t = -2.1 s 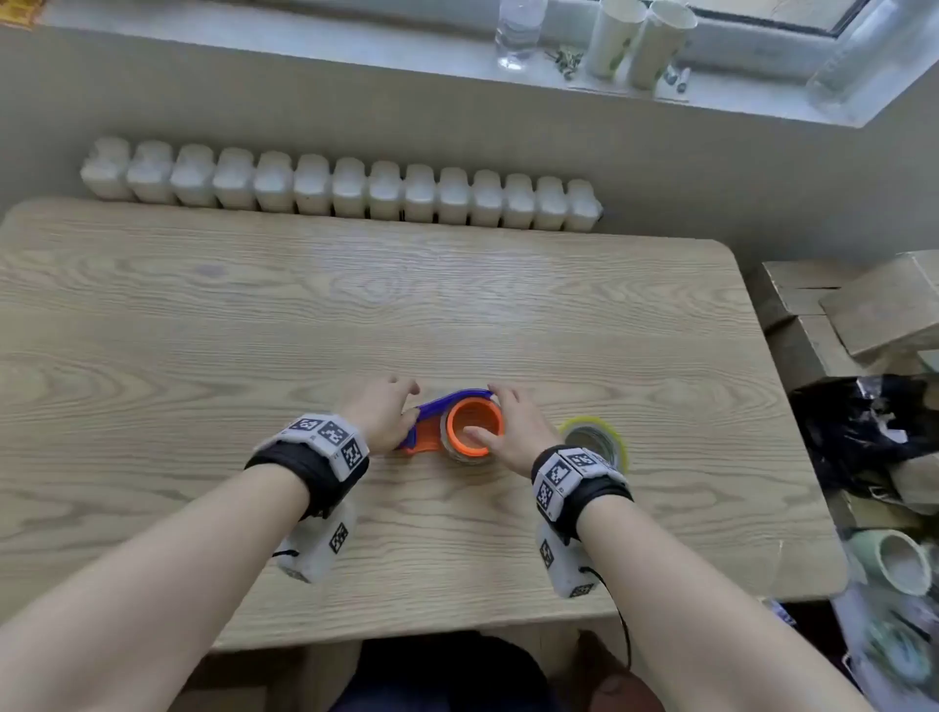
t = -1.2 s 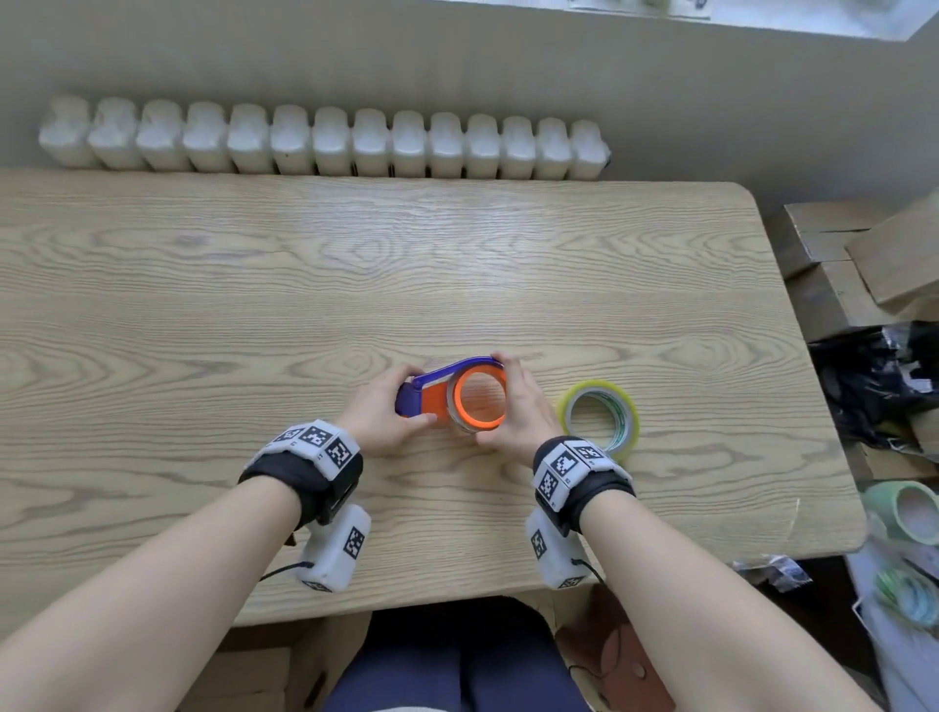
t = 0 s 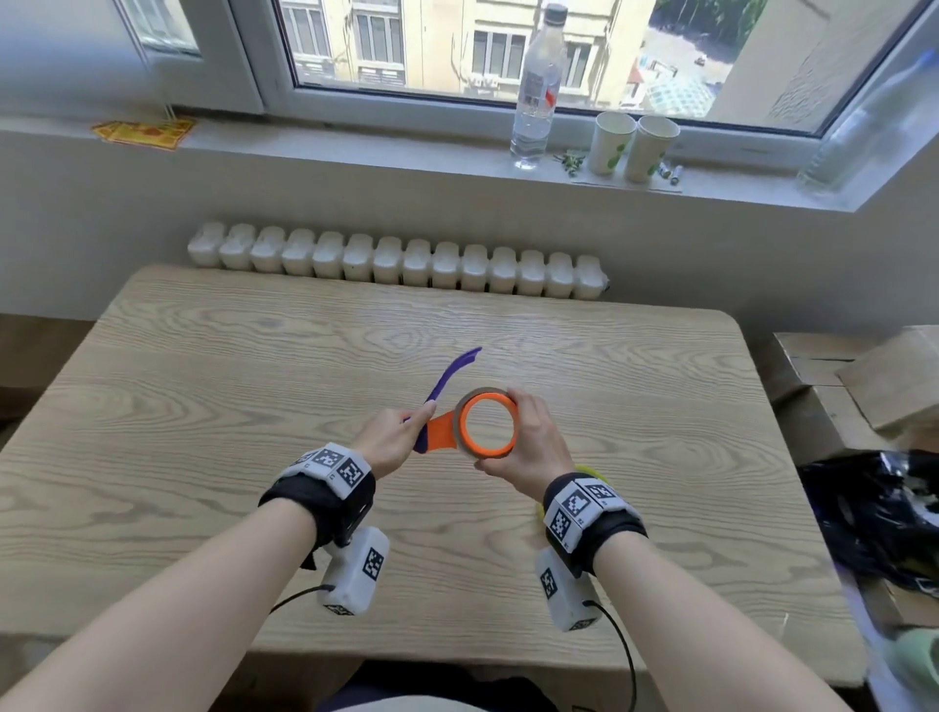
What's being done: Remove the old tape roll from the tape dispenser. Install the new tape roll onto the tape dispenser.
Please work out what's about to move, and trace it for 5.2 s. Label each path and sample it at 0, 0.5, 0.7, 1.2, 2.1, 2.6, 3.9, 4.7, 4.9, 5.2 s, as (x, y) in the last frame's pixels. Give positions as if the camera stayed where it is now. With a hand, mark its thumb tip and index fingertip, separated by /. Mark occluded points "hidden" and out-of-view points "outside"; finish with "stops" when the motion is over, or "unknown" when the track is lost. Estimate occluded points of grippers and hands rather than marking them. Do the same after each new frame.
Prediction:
orange and blue tape dispenser: (458, 420) (415, 408) (388, 398) (382, 412) (465, 432) (467, 445) (506, 399) (493, 389) (490, 386) (483, 391)
thin brownish tape roll: (487, 423) (479, 400) (492, 411) (463, 462) stops
yellow tape roll: (584, 476) (584, 476) (584, 476) (584, 476) (570, 492) (577, 493) (538, 396) (523, 391) (520, 388) (511, 401)
left hand: (434, 400)/(416, 440) (390, 386)/(380, 422) (358, 378)/(350, 413) (354, 388)/(354, 420) (441, 403)/(440, 432) (447, 419)/(446, 444) (483, 374)/(470, 412) (471, 368)/(485, 372) (468, 365)/(480, 370) (465, 366)/(475, 371)
right hand: (475, 463)/(506, 388) (459, 432)/(506, 374) (470, 439)/(522, 388) (446, 487)/(491, 439) (535, 522)/(597, 469) (543, 520)/(617, 481) (506, 436)/(575, 359) (499, 431)/(561, 348) (493, 431)/(527, 348) (499, 458)/(516, 342)

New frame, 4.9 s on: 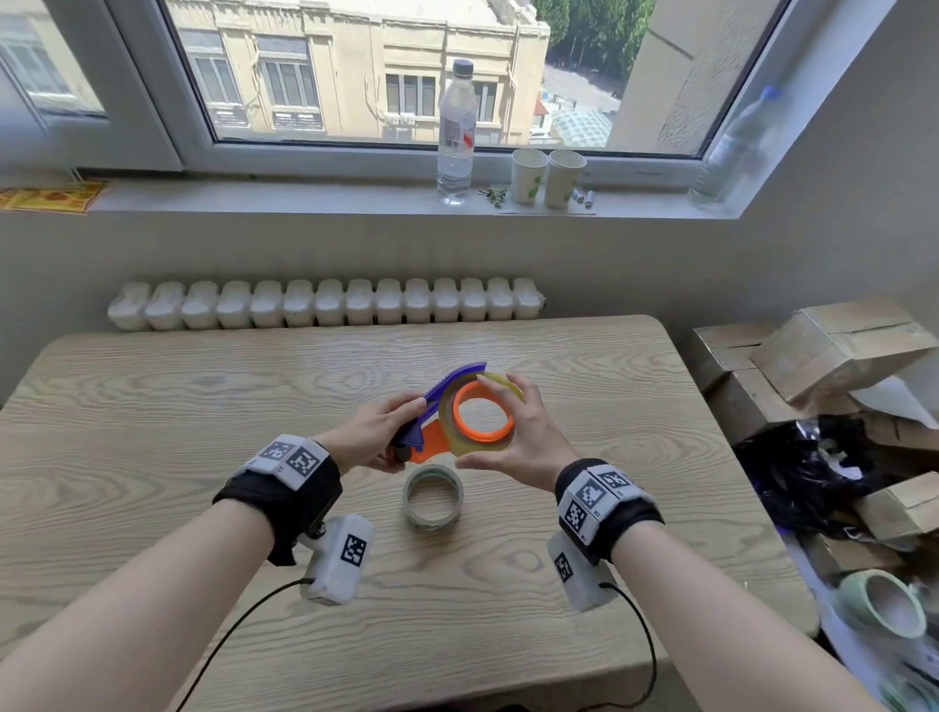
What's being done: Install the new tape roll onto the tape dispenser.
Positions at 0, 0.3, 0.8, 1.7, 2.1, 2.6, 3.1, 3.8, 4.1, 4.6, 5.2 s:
orange and blue tape dispenser: (450, 414) (445, 420) (437, 419) (461, 361) (460, 357) (460, 363) (457, 365) (455, 359) (450, 364) (456, 358) (457, 361)
yellow tape roll: (480, 413) (473, 426) (469, 437) (468, 413) (460, 409) (459, 417) (452, 416) (448, 408) (445, 412) (452, 407) (455, 409)
left hand: (427, 397)/(439, 400) (423, 399)/(434, 402) (401, 368)/(415, 413) (460, 398)/(479, 399) (452, 375)/(474, 385) (467, 428)/(470, 398) (455, 402)/(465, 399) (456, 399)/(461, 388) (451, 436)/(456, 396) (460, 407)/(463, 392) (447, 383)/(464, 390)
right hand: (459, 458)/(480, 373) (468, 483)/(469, 369) (468, 484)/(479, 379) (454, 427)/(480, 381) (477, 377)/(478, 380) (463, 390)/(451, 401) (459, 395)/(445, 404) (461, 398)/(447, 399) (461, 393)/(444, 398) (463, 394)/(445, 395) (456, 412)/(444, 392)

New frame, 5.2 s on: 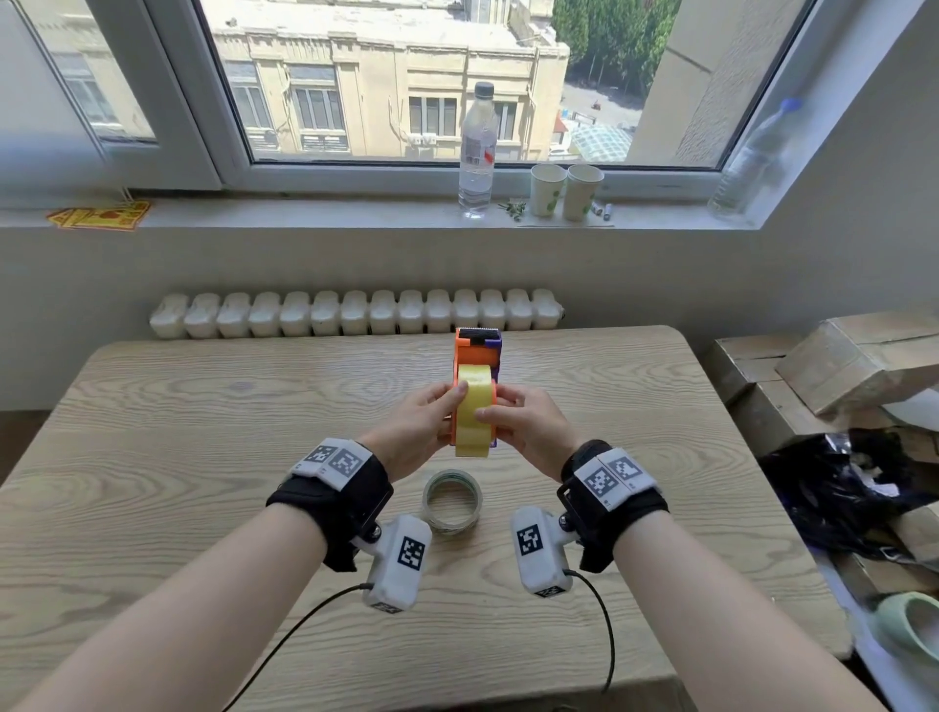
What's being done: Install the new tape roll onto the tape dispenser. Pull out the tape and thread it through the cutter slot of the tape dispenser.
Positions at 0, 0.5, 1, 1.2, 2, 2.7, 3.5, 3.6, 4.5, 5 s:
orange and blue tape dispenser: (477, 366) (466, 369) (461, 377) (462, 374) (462, 364) (450, 389) (451, 393) (454, 390) (447, 359) (445, 357)
yellow tape roll: (474, 411) (470, 412) (469, 417) (472, 417) (475, 410) (468, 434) (467, 435) (470, 433) (466, 403) (466, 399)
left hand: (467, 386)/(484, 393) (471, 422)/(476, 394) (470, 433)/(472, 400) (473, 420)/(475, 399) (478, 444)/(472, 411) (482, 445)/(468, 427) (481, 429)/(471, 420) (481, 433)/(470, 420) (472, 436)/(466, 402) (475, 425)/(464, 395)
right hand: (475, 414)/(464, 396) (474, 405)/(459, 399) (475, 403)/(460, 407) (481, 396)/(460, 402) (496, 401)/(472, 411) (496, 401)/(498, 402) (489, 409)/(486, 405) (494, 404)/(489, 398) (487, 386)/(469, 399) (483, 405)/(468, 387)

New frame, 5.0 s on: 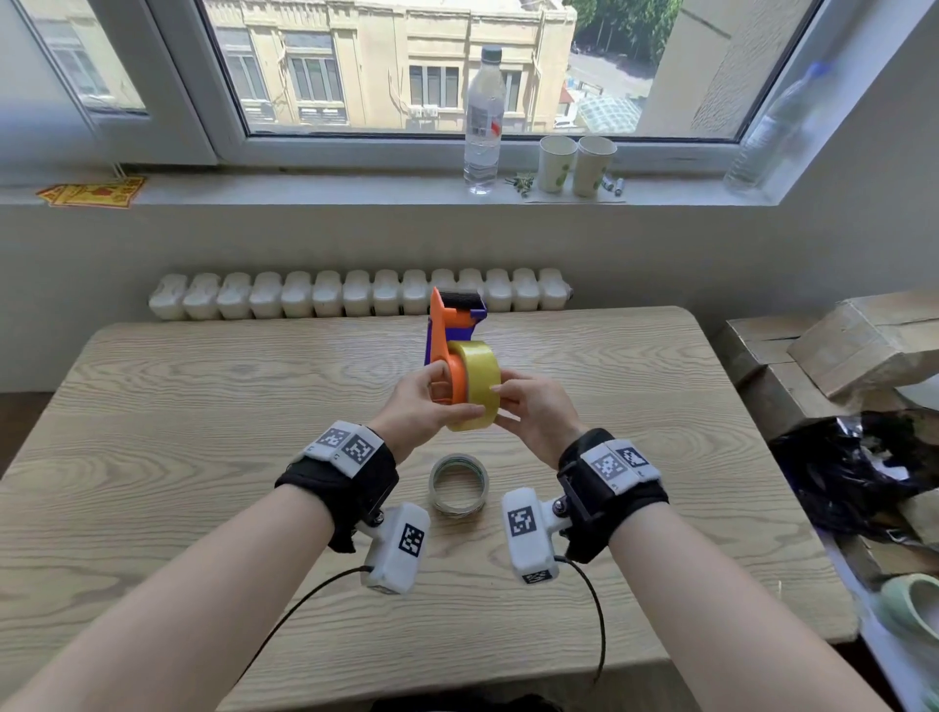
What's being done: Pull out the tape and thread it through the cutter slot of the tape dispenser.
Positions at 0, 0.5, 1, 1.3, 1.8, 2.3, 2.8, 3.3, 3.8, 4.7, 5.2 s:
orange and blue tape dispenser: (452, 341) (457, 350) (468, 368) (463, 361) (466, 369) (468, 374) (476, 373) (489, 369) (487, 362) (487, 352) (479, 354)
yellow tape roll: (474, 385) (473, 393) (476, 412) (477, 404) (474, 412) (460, 413) (468, 415) (477, 412) (477, 406) stops
left hand: (484, 411)/(472, 380) (481, 416)/(471, 392) (485, 418)/(475, 400) (484, 409)/(472, 389) (484, 410)/(473, 392) (466, 396)/(468, 394) (468, 402)/(474, 397) (480, 408)/(485, 398) (476, 401)/(480, 391) (480, 391)/(485, 381) (473, 408)/(473, 396)
right hand: (492, 391)/(476, 373) (503, 372)/(505, 377) (506, 421)/(517, 415) (509, 378)/(503, 362) (504, 385)/(504, 385) (488, 378)/(487, 380) (494, 377)/(496, 378) (498, 380)/(501, 342) (489, 380)/(480, 366) (491, 371)/(491, 362) (483, 382)/(491, 362)

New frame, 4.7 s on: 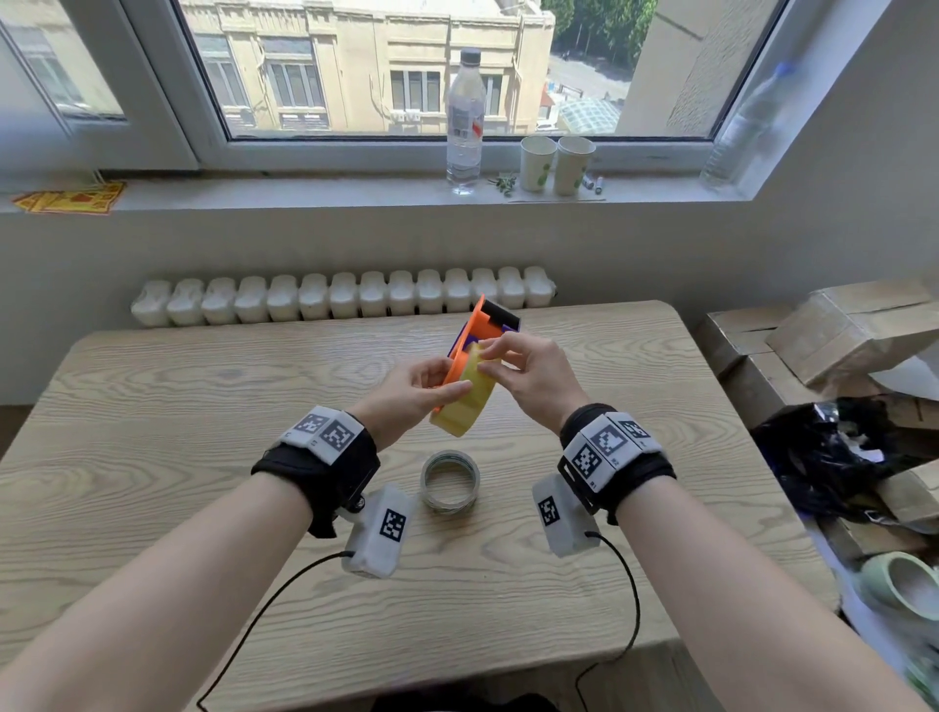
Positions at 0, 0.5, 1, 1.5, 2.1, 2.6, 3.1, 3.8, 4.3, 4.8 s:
left hand: (468, 385)/(472, 375) (462, 401)/(461, 391) (468, 412)/(465, 391) (471, 408)/(472, 384) (464, 410)/(469, 384) (463, 410)/(470, 387) (462, 407)/(469, 378) (460, 385)/(465, 367) (464, 379)/(469, 377) (463, 388)/(470, 383)
right hand: (478, 365)/(478, 356) (470, 376)/(478, 357) (472, 375)/(464, 377) (471, 362)/(459, 372) (472, 352)/(457, 370) (472, 368)/(458, 375) (472, 350)/(454, 365) (472, 363)/(498, 352) (478, 364)/(469, 355) (486, 387)/(479, 374)

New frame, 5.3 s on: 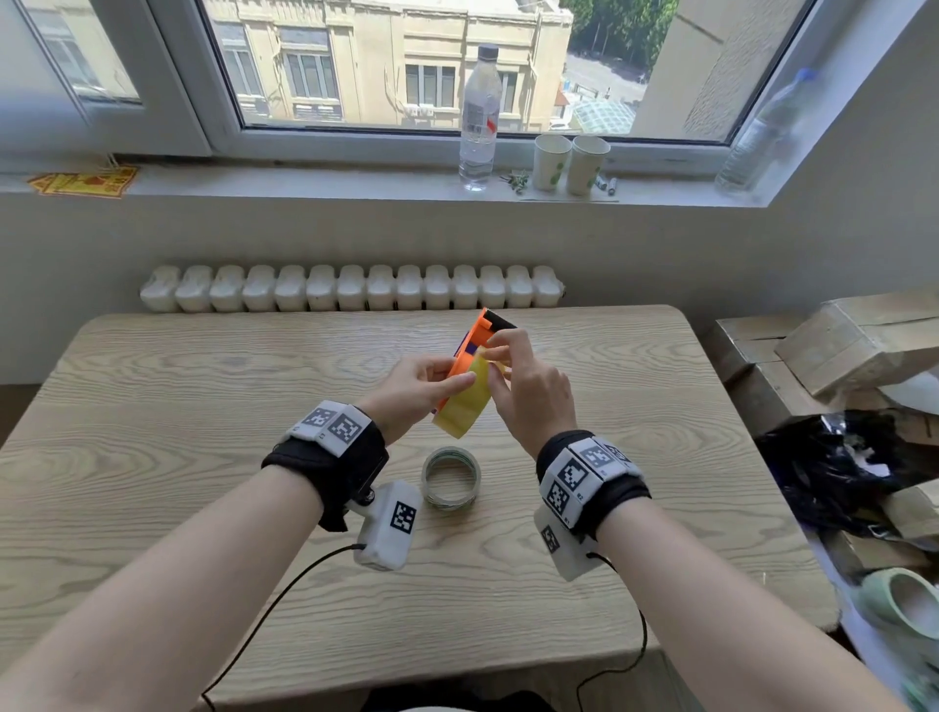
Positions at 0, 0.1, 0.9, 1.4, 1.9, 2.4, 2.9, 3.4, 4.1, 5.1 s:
orange and blue tape dispenser: (471, 352) (471, 353) (470, 364) (466, 363) (460, 376) (465, 392) (472, 404) (467, 400) (477, 386) (493, 375)
yellow tape roll: (464, 396) (462, 397) (459, 407) (453, 404) (441, 405) (447, 399) (445, 402) (448, 395) (449, 399) (456, 400)
left hand: (474, 376)/(483, 374) (471, 381)/(480, 376) (470, 392)/(478, 385) (463, 387)/(471, 381) (458, 368)/(459, 390) (469, 376)/(465, 387) (478, 402)/(464, 394) (477, 374)/(464, 388) (484, 406)/(464, 401) (482, 390)/(468, 396)
right hand: (487, 364)/(490, 342) (487, 367)/(491, 338) (488, 381)/(488, 358) (480, 371)/(487, 350) (471, 375)/(468, 367) (487, 355)/(484, 358) (477, 365)/(489, 360) (487, 360)/(499, 357) (504, 365)/(525, 351) (546, 348)/(549, 350)

